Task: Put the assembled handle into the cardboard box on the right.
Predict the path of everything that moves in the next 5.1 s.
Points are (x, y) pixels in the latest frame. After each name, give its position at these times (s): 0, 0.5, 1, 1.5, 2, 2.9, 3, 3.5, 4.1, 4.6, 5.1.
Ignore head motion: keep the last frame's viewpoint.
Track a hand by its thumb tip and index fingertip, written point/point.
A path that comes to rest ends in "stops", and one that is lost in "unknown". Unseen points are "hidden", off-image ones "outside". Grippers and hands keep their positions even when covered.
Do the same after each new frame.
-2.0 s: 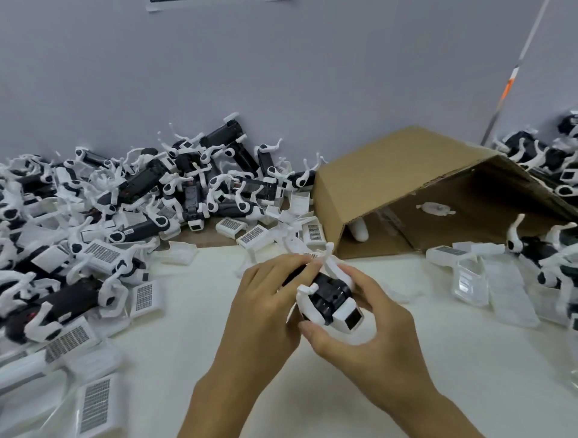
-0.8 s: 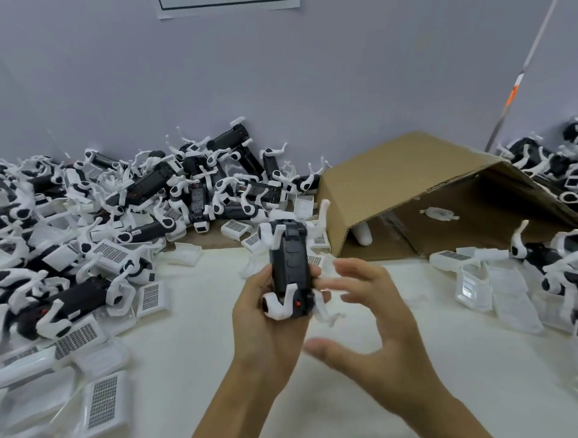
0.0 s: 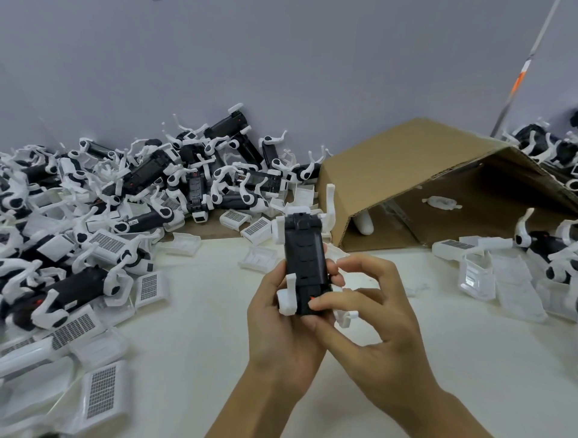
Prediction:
black handle body with white legs: (305, 262) (306, 262) (298, 261) (362, 289) (376, 283) (362, 283) (363, 284) (363, 281) (342, 277) (336, 270) (340, 275)
white shell with grille: hidden hidden hidden hidden (308, 294) (313, 269) (315, 268) (321, 258) (325, 278) (333, 287) (340, 283)
left hand: (293, 261)/(333, 254) (293, 261)/(335, 255) (288, 259)/(324, 255) (303, 268)/(321, 272) (320, 296)/(310, 284) (323, 269)/(296, 220) (323, 268)/(319, 227) (327, 266)/(326, 258) (347, 280)/(334, 262) (364, 288)/(342, 263) (346, 281)/(340, 256)
right hand: (307, 319)/(314, 300) (309, 320)/(314, 298) (301, 322)/(308, 290) (348, 274)/(344, 269) (364, 260)/(355, 273) (358, 275)/(351, 256) (359, 272)/(344, 261) (367, 261)/(342, 268) (351, 274)/(345, 238) (341, 269)/(335, 244) (367, 266)/(344, 258)

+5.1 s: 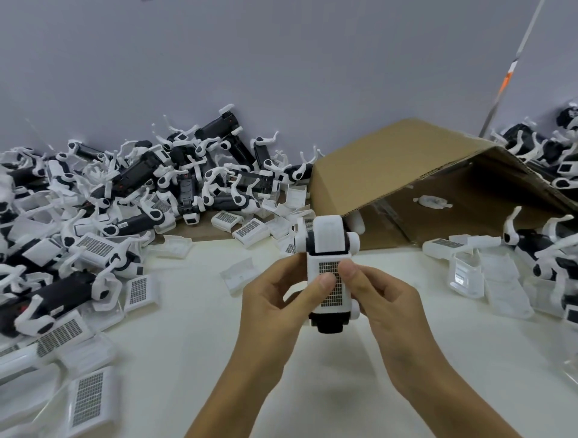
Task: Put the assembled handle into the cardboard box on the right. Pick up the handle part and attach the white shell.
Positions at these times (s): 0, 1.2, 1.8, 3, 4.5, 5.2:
black handle body with white legs: (329, 275) (325, 281) (445, 208) hidden hidden hidden
black handle body with white legs: (223, 203) (223, 203) (223, 203) (221, 205) (293, 262) (324, 285)
left hand: (334, 281)/(329, 257) (318, 273)/(319, 257) (256, 262)/(262, 269) (246, 261)/(257, 273) (297, 265)/(309, 256) (324, 306)/(326, 267)
right hand: (354, 266)/(332, 259) (325, 290)/(318, 269) (464, 220)/(497, 188) (239, 211)/(240, 193) (289, 305)/(309, 274) (303, 311)/(321, 258)

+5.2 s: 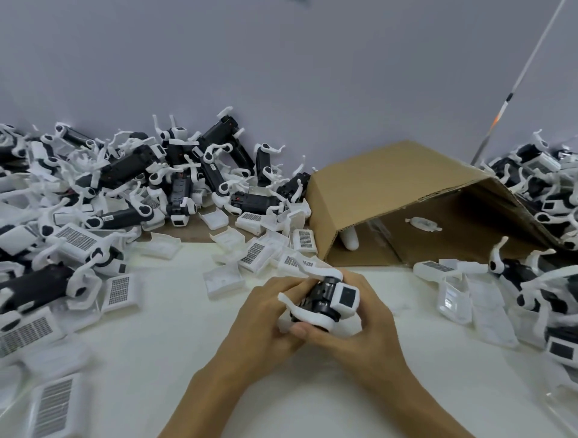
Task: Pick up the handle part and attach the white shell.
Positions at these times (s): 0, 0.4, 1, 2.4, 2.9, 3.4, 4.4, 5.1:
black handle body with white legs: (321, 301) (331, 303) (255, 281) (267, 287) (268, 288) (266, 286) (303, 292) (331, 279)
left hand: (316, 321)/(321, 281) (339, 324)/(325, 296) (263, 282)/(289, 273) (263, 270)/(298, 265) (265, 270)/(301, 266) (260, 269)/(298, 265) (278, 260)/(302, 258) (280, 273)/(289, 252)
right hand: (297, 326)/(318, 272) (318, 297)/(331, 278) (324, 295)/(309, 269) (279, 332)/(275, 322) (280, 332)/(276, 321) (279, 333)/(277, 309) (295, 303)/(294, 290) (328, 282)/(316, 261)

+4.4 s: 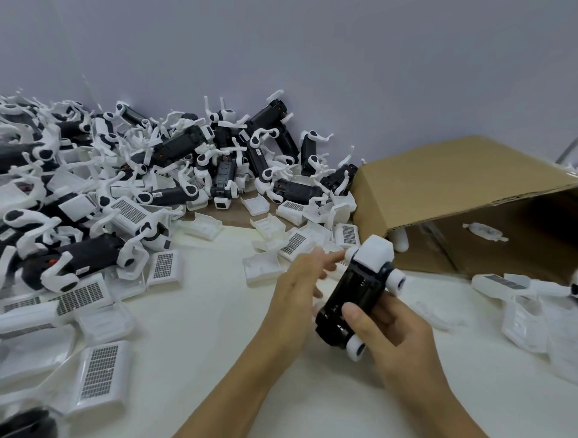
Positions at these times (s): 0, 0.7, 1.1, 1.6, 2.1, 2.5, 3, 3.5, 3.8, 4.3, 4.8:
black handle body with white legs: (355, 294) (384, 283) (379, 283) (382, 283) (369, 285) (367, 288) (372, 295) (379, 292) (382, 295) (378, 302) (374, 297)
white shell with grille: hidden (342, 282) (325, 268) (320, 291) (354, 286) (359, 297) (378, 299) (379, 300) (380, 300) (377, 305) (373, 304)
left hand: (329, 255)/(353, 255) (327, 269)/(338, 248) (328, 277)/(318, 250) (328, 290)/(314, 272) (378, 297)/(360, 271) (399, 317)/(374, 282) (367, 287)/(374, 274) (372, 292)/(383, 272) (374, 289)/(387, 279) (375, 296)/(381, 280) (369, 295)/(378, 276)
right hand: (344, 304)/(341, 288) (381, 285)/(367, 261) (382, 287)/(362, 263) (384, 283)/(366, 263) (381, 284)/(349, 270) (379, 289)/(354, 275) (393, 282)/(369, 290) (394, 277)/(371, 266) (399, 277)/(374, 265) (397, 281)/(368, 274) (379, 278)/(359, 279)

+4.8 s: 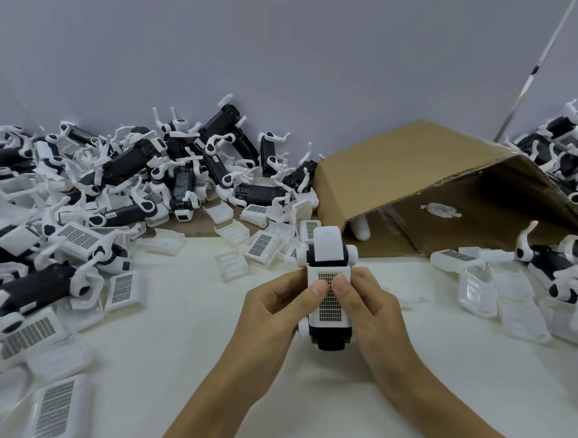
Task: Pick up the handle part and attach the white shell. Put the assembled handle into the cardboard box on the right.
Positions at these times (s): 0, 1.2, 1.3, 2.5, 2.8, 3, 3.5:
left hand: (324, 288)/(334, 268) (324, 286)/(330, 273) (332, 296)/(334, 267) unknown
right hand: (330, 270)/(313, 273) (342, 275)/(315, 273) (342, 274)/(316, 270) unknown

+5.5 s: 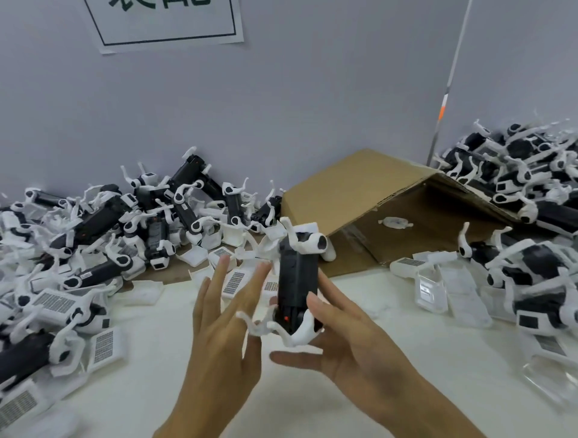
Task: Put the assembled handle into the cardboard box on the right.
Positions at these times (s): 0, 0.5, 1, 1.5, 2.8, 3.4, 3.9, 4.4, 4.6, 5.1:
black handle body with white legs: (297, 282) (292, 310) (289, 300) (277, 316) (262, 315) (262, 306) (220, 314) (271, 320) (286, 319) (269, 312)
white shell with grille: (271, 286) (271, 286) (271, 286) (271, 286) (271, 286) (271, 286) (271, 286) (300, 321) (306, 325) (286, 318)
right hand: (299, 300)/(290, 268) (260, 366)/(288, 282) (275, 343)/(278, 298) (307, 312)/(261, 319) (279, 342)/(262, 328) (284, 337)/(281, 299) (296, 326)/(299, 280) (311, 294)/(283, 297) (318, 297)/(304, 294) (285, 319)/(288, 295)

